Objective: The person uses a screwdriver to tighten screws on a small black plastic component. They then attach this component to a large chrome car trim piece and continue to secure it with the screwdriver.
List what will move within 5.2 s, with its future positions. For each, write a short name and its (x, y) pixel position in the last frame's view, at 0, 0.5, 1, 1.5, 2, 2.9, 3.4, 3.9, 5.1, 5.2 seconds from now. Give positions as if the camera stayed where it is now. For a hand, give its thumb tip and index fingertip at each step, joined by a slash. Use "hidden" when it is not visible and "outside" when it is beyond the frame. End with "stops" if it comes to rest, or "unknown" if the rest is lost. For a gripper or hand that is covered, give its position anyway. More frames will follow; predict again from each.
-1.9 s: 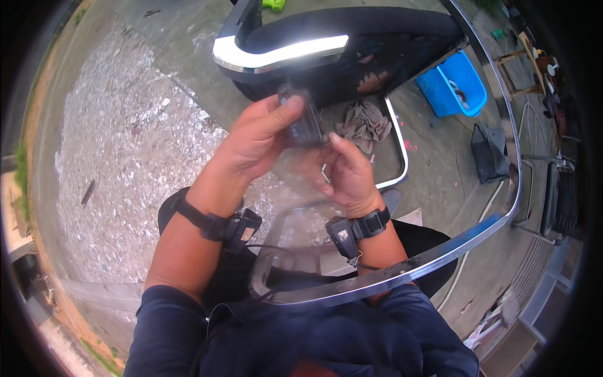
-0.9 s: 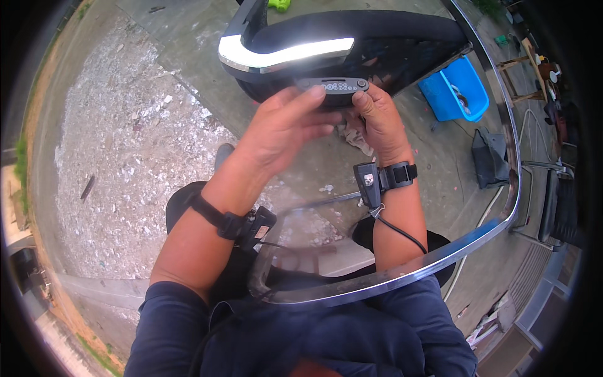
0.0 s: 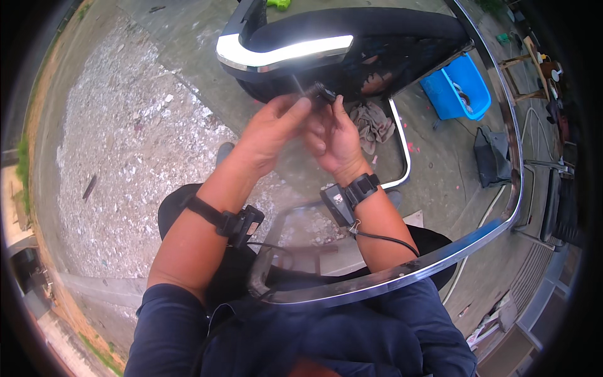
black folding hex key set: (318, 94) (297, 103) (298, 100) (301, 95) (285, 100) (304, 71) (304, 66) (315, 77) (319, 94) (318, 95)
left hand: (308, 101)/(311, 100) (307, 110)/(301, 100) (305, 113)/(303, 99) (298, 107)/(304, 90) (285, 113)/(283, 94) (286, 93)/(278, 65) (277, 96)/(278, 68) (295, 109)/(296, 90) (295, 87)/(307, 87) (293, 85)/(307, 87)
right hand: (342, 95)/(313, 101) (318, 105)/(286, 119) (284, 121)/(310, 99) (281, 106)/(310, 89) (281, 95)/(295, 95) (320, 79)/(279, 80) (285, 83)/(315, 52) (335, 56)/(336, 63) (345, 85)/(309, 89) (344, 84)/(309, 90)

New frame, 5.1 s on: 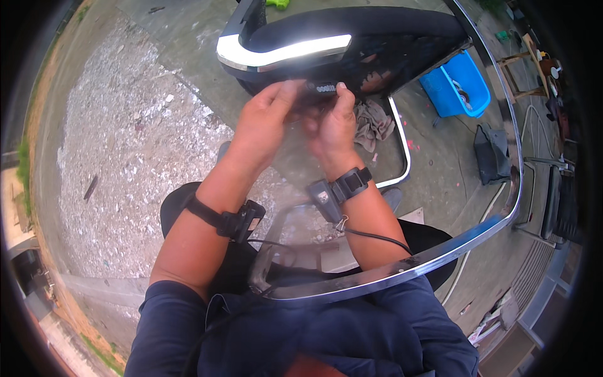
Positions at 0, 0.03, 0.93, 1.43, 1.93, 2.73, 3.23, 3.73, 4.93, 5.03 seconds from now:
black folding hex key set: (318, 91) (318, 92) (335, 93) (317, 75) (300, 67) (326, 78) (358, 86) (350, 65) (360, 67) (362, 68)
left hand: (295, 85)/(307, 84) (293, 83)/(307, 85) (302, 87)/(312, 92) (290, 83)/(305, 77) (287, 79)/(303, 74) (296, 77)/(303, 84) (333, 81)/(346, 88) (336, 69)/(349, 72) stops
right hand: (344, 82)/(309, 86) (344, 82)/(309, 88) (351, 84)/(340, 87) (297, 80)/(328, 60) (276, 73)/(305, 50) (344, 63)/(335, 73) (362, 74)/(378, 69) (340, 62)/(365, 45) (359, 57)/(380, 48) (361, 56)/(380, 49)

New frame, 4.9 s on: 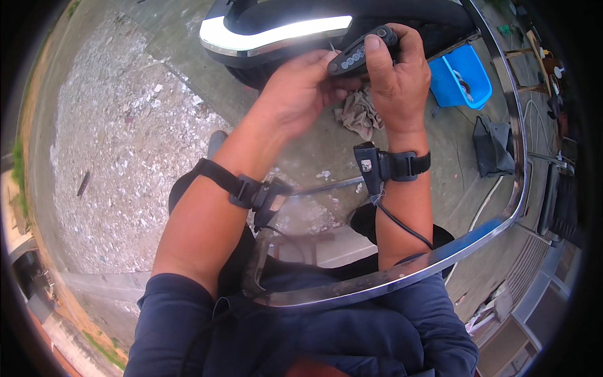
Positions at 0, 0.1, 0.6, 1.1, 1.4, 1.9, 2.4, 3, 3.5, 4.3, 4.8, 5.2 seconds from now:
black folding hex key set: (361, 54) (362, 54) (351, 44) (352, 67) (352, 68) (345, 69) (334, 72) (330, 75) (314, 78) (307, 68) (297, 74) (296, 76)
left hand: (334, 56)/(348, 55) (335, 58)/(349, 55) (334, 56)/(350, 51) (333, 56)/(342, 59) (326, 60)/(338, 66) (311, 50)/(341, 61) (301, 70)/(326, 73) (294, 68)/(321, 75) (290, 67)/(309, 78) (282, 68)/(283, 81) (268, 66)/(278, 80) (269, 70)/(274, 87)
right hand: (360, 42)/(383, 34) (363, 41)/(384, 34) (351, 34)/(374, 25) (381, 53)/(342, 55) (375, 61)/(366, 57) (320, 82)/(361, 59) (307, 74)/(324, 75) (314, 69)/(319, 78) (317, 61)/(323, 79) (340, 54)/(301, 63) (325, 60)/(302, 80) (318, 62)/(301, 82)

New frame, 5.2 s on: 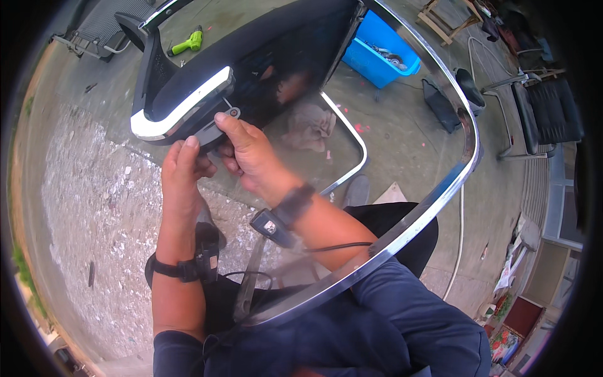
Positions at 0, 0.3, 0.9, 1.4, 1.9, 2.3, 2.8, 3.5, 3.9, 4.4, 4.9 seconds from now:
black folding hex key set: (213, 131) (214, 128) (268, 128) (385, 49) (378, 41) (375, 38) (369, 40) (375, 44) (375, 40) (371, 41) (359, 51)
left hand: (189, 136)/(202, 147) (194, 136)/(203, 150) (211, 143)/(207, 141) (181, 67)/(173, 65) (176, 69)/(169, 67) stops
right hand: (222, 114)/(220, 134) (222, 116)/(221, 134) (279, 117)/(282, 113) (370, 53)/(388, 40) (368, 43)/(381, 42) (367, 40)/(379, 33) (360, 39)/(368, 42) (360, 44)/(375, 47) (362, 42)/(380, 43) (363, 37)/(369, 46) (361, 41)/(366, 55)

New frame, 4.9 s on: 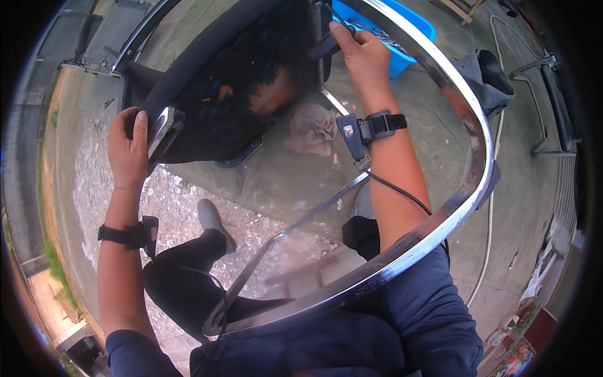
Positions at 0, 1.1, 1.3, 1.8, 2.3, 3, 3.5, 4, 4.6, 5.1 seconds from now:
black folding hex key set: (331, 43) (346, 24) (344, 29) (319, 20) (320, 16) (333, 48) (326, 52) (359, 47) (357, 34) (357, 33)
left hand: (140, 115)/(136, 111) (139, 116)/(135, 112) (141, 116)/(136, 112) (154, 103)/(140, 93) (343, 9)/(319, 7) (347, 55)/(346, 61) (345, 62)/(334, 49) (353, 29)/(358, 34) (323, 14)/(333, 14) (321, 13)/(338, 13)
right hand: (327, 31)/(343, 46) (332, 33)/(356, 11) (328, 29)/(351, 26) (347, 13)/(322, 39) (347, 13)/(326, 40) (324, 19)/(322, 34) (351, 39)/(340, 57) (365, 50)/(354, 49) (355, 49)/(362, 38) (355, 46)/(364, 34)

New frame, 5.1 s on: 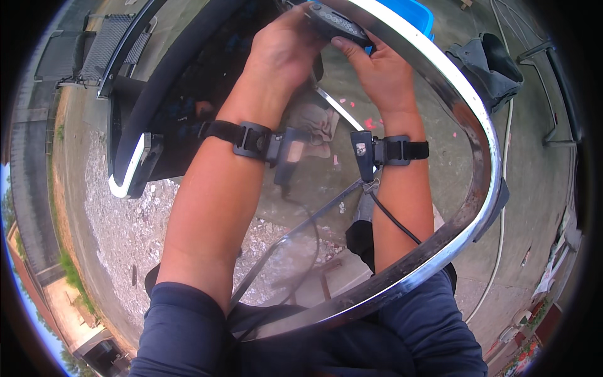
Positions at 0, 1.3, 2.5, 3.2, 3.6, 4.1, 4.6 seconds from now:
black folding hex key set: (337, 25) (327, 34) (333, 39) (346, 35) (334, 41) (331, 31) (339, 42)
left hand: (295, 8)/(315, 5) (303, 3)/(314, 3) (314, 17)/(322, 13) (328, 15)/(332, 15) (328, 19)/(334, 22) (315, 6)/(329, 14) (334, 21)/(332, 25)
right hand: (334, 41)/(347, 26) (348, 27)/(334, 22) (352, 32)/(331, 40) (370, 34)/(351, 37) (350, 36)/(331, 42) (358, 24)/(330, 20) (355, 34)/(345, 39)

